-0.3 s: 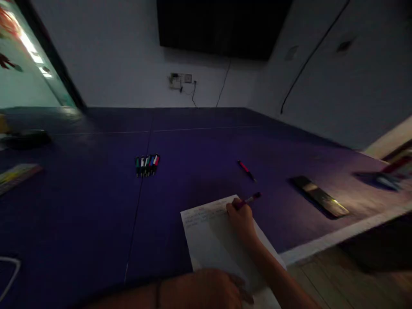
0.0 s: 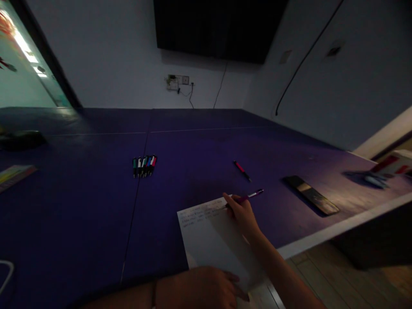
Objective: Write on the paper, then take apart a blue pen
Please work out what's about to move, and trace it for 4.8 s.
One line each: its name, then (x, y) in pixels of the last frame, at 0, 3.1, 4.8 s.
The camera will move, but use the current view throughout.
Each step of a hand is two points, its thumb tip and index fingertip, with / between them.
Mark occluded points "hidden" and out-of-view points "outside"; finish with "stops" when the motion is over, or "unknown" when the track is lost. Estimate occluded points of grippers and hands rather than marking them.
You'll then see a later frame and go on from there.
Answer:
right hand: (225, 196)/(229, 206) (225, 205)/(232, 212) (228, 205)/(232, 213)

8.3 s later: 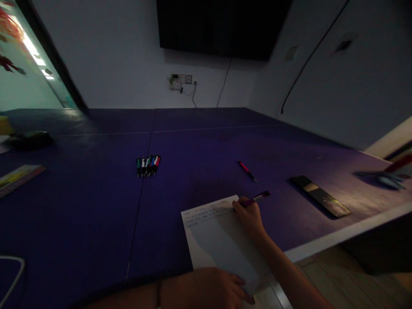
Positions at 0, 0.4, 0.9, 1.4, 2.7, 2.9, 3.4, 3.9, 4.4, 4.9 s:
purple pen: (252, 201) (262, 202) (222, 193) (209, 187) (215, 194) stops
left hand: outside (242, 295)/(255, 299) (217, 203)/(219, 202) (214, 202)/(213, 188) (210, 196)/(216, 197) stops
right hand: (233, 203)/(237, 210) (239, 196)/(243, 200) (212, 196)/(218, 208) (203, 192)/(211, 201) (228, 173)/(211, 176) (229, 173)/(210, 176) (229, 174)/(210, 177) (227, 173)/(212, 177) (215, 184)/(213, 174) (215, 184)/(213, 175)

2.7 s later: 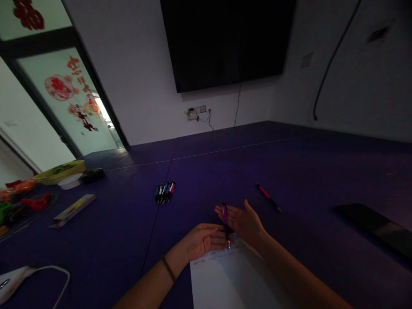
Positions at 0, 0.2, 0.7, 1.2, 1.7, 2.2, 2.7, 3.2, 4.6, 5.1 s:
purple pen: (227, 226) (227, 226) (226, 225) (227, 225) (226, 226) (226, 226) (223, 227) (222, 224) (253, 199) (256, 201)
left hand: (219, 229)/(227, 230) (218, 228)/(227, 230) (217, 227)/(226, 231) (217, 227)/(227, 231) (217, 227)/(228, 233) (217, 227)/(227, 232) (220, 231)/(227, 233) (223, 234)/(228, 234) (249, 199)/(248, 189) (250, 200)/(250, 191)
right hand: (241, 200)/(222, 204) (242, 201)/(222, 204) (243, 201)/(222, 205) (241, 201)/(223, 205) (226, 214)/(224, 201) (225, 214)/(223, 203) (223, 214)/(222, 201) (218, 220)/(215, 215) (261, 205)/(255, 207) (264, 205)/(259, 207)

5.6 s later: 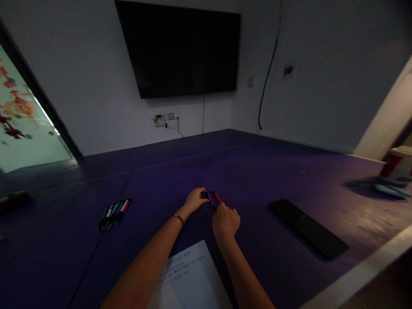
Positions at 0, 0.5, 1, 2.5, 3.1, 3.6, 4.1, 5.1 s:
left hand: (209, 202)/(207, 190) (212, 201)/(209, 190) (213, 200)/(210, 190) (212, 201)/(209, 190) (207, 193)/(205, 185) (167, 203)/(169, 200) (127, 229)/(132, 227) (127, 233)/(132, 230)
right hand: (222, 211)/(220, 211) (226, 210)/(224, 210) (227, 209)/(224, 210) (204, 209)/(202, 208) (194, 212)/(193, 214) (183, 223)/(186, 226) (191, 219)/(193, 221) (223, 208)/(233, 203)

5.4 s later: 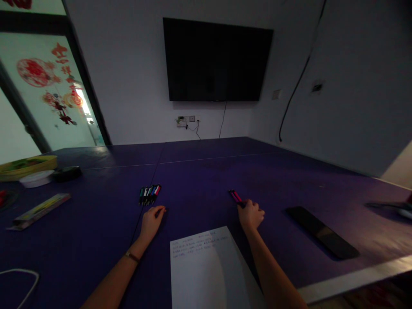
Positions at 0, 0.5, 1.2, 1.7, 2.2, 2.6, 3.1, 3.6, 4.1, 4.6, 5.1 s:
blue pen: (153, 194) (153, 194) (153, 194) (153, 194) (153, 194) (153, 194) (153, 194) (153, 194) (155, 194) (201, 216) (202, 221)
left hand: (164, 209)/(166, 209) (164, 209)/(166, 209) (164, 210)/(166, 209) (164, 209)/(166, 209) (181, 211)/(182, 210) (182, 212)/(184, 211) (162, 203)/(164, 200) (157, 206)/(157, 202) (150, 205)/(153, 204) (197, 226)/(199, 221) (202, 234)/(205, 232)
right hand: (240, 205)/(246, 202) (241, 205)/(243, 205) (241, 205)/(246, 206) (239, 205)/(244, 206) (269, 202)/(263, 202) (232, 195)/(227, 200) (208, 202)/(200, 207) (210, 202)/(205, 206) (210, 202)/(205, 207) (222, 197)/(205, 202) (220, 198)/(200, 204)

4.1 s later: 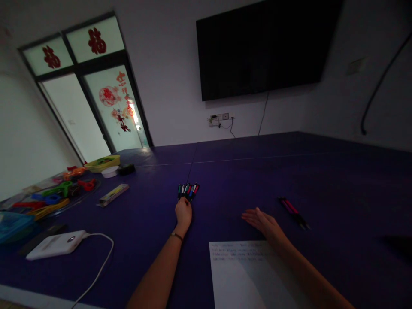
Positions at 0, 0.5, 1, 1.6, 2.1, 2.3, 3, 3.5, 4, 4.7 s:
blue pen: (191, 192) (244, 222) (245, 229) (245, 231) stops
left hand: (187, 203)/(190, 202) (238, 233)/(239, 228) (245, 244)/(248, 241) (226, 215)/(247, 236) stops
right hand: (252, 209)/(247, 213) (269, 204)/(246, 207) (267, 206)/(241, 209) (264, 208)/(240, 212) (265, 210)/(237, 214) (264, 209)/(237, 213) stops

